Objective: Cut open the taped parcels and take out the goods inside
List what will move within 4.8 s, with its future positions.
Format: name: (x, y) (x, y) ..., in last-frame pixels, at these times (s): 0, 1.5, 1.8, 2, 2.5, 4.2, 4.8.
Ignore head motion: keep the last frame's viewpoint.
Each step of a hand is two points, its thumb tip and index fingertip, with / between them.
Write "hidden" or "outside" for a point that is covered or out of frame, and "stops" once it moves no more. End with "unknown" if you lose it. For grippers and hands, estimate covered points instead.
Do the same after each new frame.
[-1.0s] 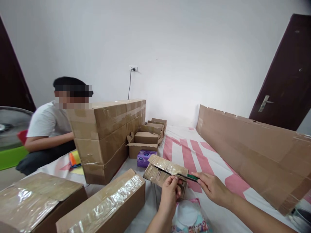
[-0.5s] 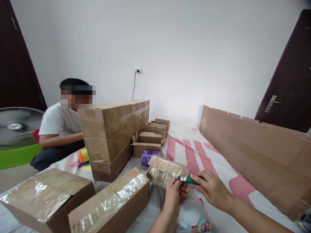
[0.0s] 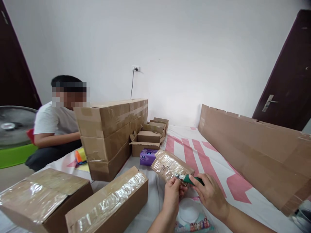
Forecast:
green utility knife: (190, 179) (172, 168) (177, 158) (184, 163) (179, 171) (177, 165) (183, 175)
right hand: (197, 184)/(189, 176) (180, 171)/(174, 167) (177, 166)/(177, 162) (181, 173)/(182, 166) (179, 173)/(178, 171) (176, 168)/(173, 166) (181, 183)/(181, 180)

